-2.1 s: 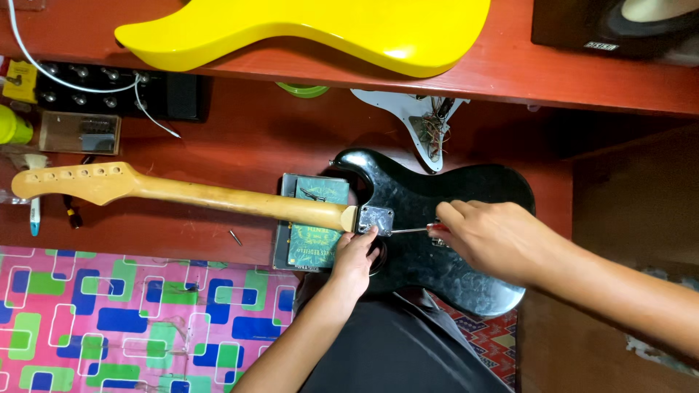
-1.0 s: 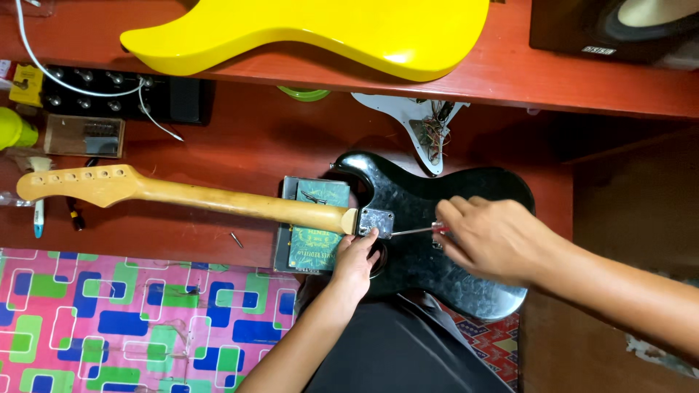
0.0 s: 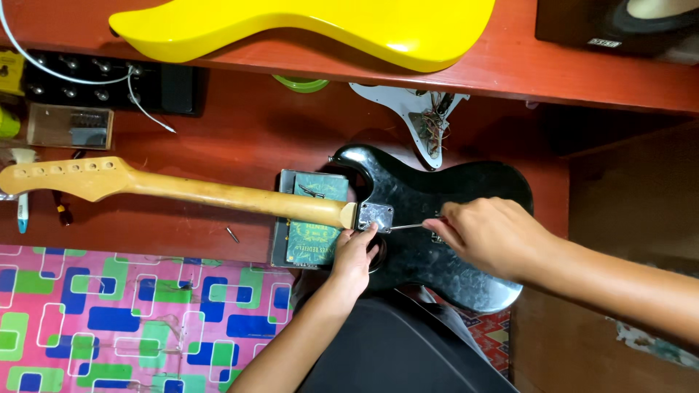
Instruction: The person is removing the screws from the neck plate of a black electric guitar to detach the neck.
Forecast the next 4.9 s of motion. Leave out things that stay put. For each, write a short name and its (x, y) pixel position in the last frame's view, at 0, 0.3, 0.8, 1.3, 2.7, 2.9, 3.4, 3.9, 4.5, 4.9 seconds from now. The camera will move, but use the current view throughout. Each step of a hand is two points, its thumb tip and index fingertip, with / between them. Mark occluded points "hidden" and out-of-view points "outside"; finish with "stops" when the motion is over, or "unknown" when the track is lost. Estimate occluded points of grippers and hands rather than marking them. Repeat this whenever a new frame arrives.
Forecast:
right hand: (434, 222)/(462, 234) (438, 237)/(445, 221) (440, 232)/(451, 233) (442, 232)/(452, 227) (446, 222)/(461, 224) (450, 238)/(456, 226) (453, 228)/(458, 223) (442, 223)/(450, 223) (433, 229)/(445, 221) (438, 216)/(455, 223)

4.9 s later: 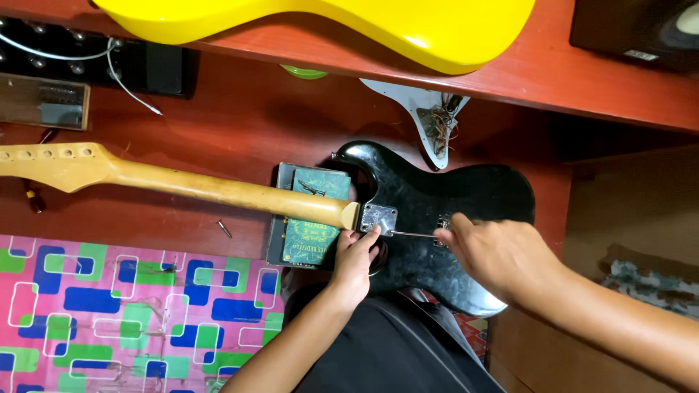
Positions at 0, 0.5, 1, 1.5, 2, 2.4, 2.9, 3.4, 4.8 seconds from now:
red-handled screwdriver: (436, 236) (434, 241) (430, 242) (465, 190) (398, 214) (401, 209) (430, 195) (321, 176) (410, 199)
left hand: (381, 223)/(363, 226) (382, 221)/(365, 226) (383, 221)/(365, 225) (385, 220)/(367, 222) (384, 220)/(367, 220) (385, 221)/(366, 221) (381, 224)/(367, 225) (384, 231)/(370, 226) (321, 171)/(323, 171)
right hand: (450, 231)/(465, 238) (439, 251)/(446, 235) (440, 246)/(446, 242) (493, 186)/(480, 198) (408, 215)/(408, 213) (412, 209)/(410, 209) (459, 184)/(441, 188) (317, 187)/(325, 176) (393, 207)/(397, 196)

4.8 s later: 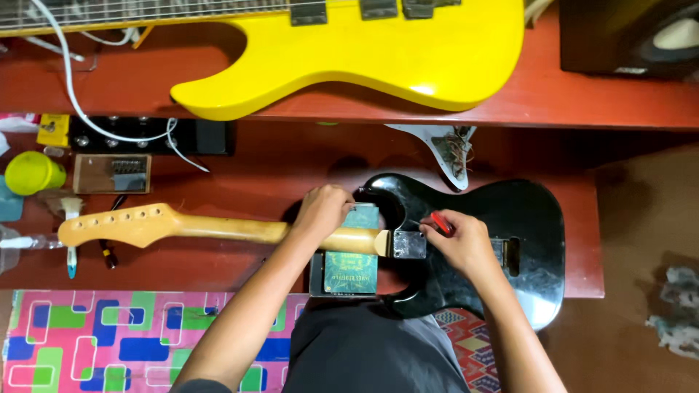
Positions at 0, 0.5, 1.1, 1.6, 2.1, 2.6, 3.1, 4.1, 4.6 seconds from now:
red-handled screwdriver: (436, 223) (409, 228) (408, 229) (416, 233) (454, 234) (451, 234) stops
left hand: (351, 206)/(353, 206) (352, 215)/(354, 208) (396, 258)/(395, 232) (395, 241)/(399, 234) (399, 238)/(399, 234) (398, 238)/(398, 236) (399, 264)/(388, 264) (410, 242)/(400, 249) (409, 240)/(398, 248)
right hand: (421, 231)/(423, 221) (410, 240)/(414, 236) (409, 238)/(412, 237) (401, 239)/(406, 233) (473, 217)/(451, 235) (464, 217)/(447, 235) (456, 217)/(447, 234) (445, 215)/(446, 223) (446, 222)/(465, 213)

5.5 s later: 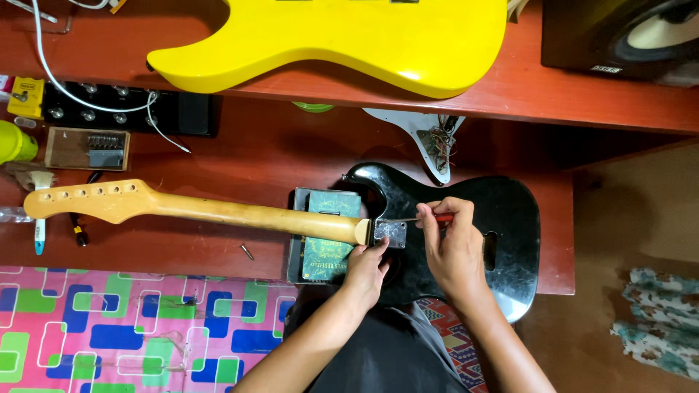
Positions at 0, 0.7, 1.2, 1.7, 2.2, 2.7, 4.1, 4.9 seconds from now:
left hand: (391, 230)/(380, 237) (391, 235)/(379, 238) (391, 233)/(379, 239) (399, 266)/(376, 257) (387, 226)/(391, 219) (384, 228)/(388, 219) (431, 215)/(440, 195) (380, 225)/(384, 221)

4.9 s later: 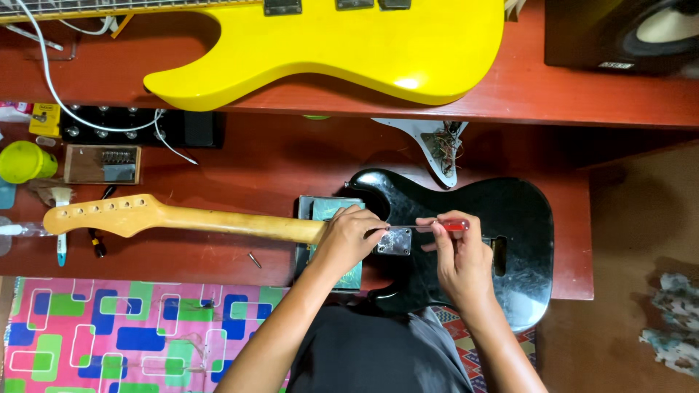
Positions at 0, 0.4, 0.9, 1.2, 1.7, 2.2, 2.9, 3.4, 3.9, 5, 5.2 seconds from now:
red-handled screwdriver: (435, 226) (429, 223) (425, 218) (425, 214) (426, 210) (430, 206) (427, 204) (425, 207) (424, 208) (419, 210) (420, 214)
left hand: (383, 233)/(387, 229) (384, 231)/(389, 227) (414, 223)/(417, 199) (438, 220)/(441, 204) (432, 217)/(437, 200) (430, 210)/(439, 194) (413, 216)/(427, 194) (419, 223)/(424, 194) (417, 219)/(428, 200) (409, 224)/(422, 203) (410, 221)/(422, 212)
right hand: (434, 225)/(438, 216) (428, 224)/(434, 215) (418, 221)/(430, 210) (423, 222)/(430, 205) (419, 222)/(432, 213) (442, 217)/(443, 179) (425, 211)/(426, 191) (424, 212)/(431, 194) (417, 214)/(429, 200) (417, 219)/(425, 203) (411, 223)/(419, 193)

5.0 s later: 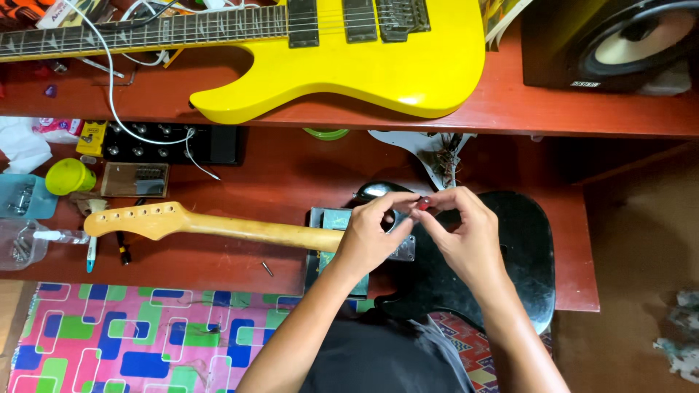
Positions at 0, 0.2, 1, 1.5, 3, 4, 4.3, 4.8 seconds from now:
red-handled screwdriver: (419, 205) (420, 208) (419, 209) (415, 215) (424, 213) (408, 214) stops
left hand: (411, 219)/(421, 199) (412, 217)/(422, 207) (410, 223)/(417, 199) (408, 223)/(416, 209) (411, 229)/(419, 204) (396, 227)/(409, 217) stops
right hand: (417, 213)/(424, 198) (412, 215)/(418, 187) (416, 218)/(421, 201) (409, 219)/(426, 210) (407, 222)/(424, 210) (400, 219)/(406, 209) (396, 216)/(398, 202) (400, 216)/(411, 213)

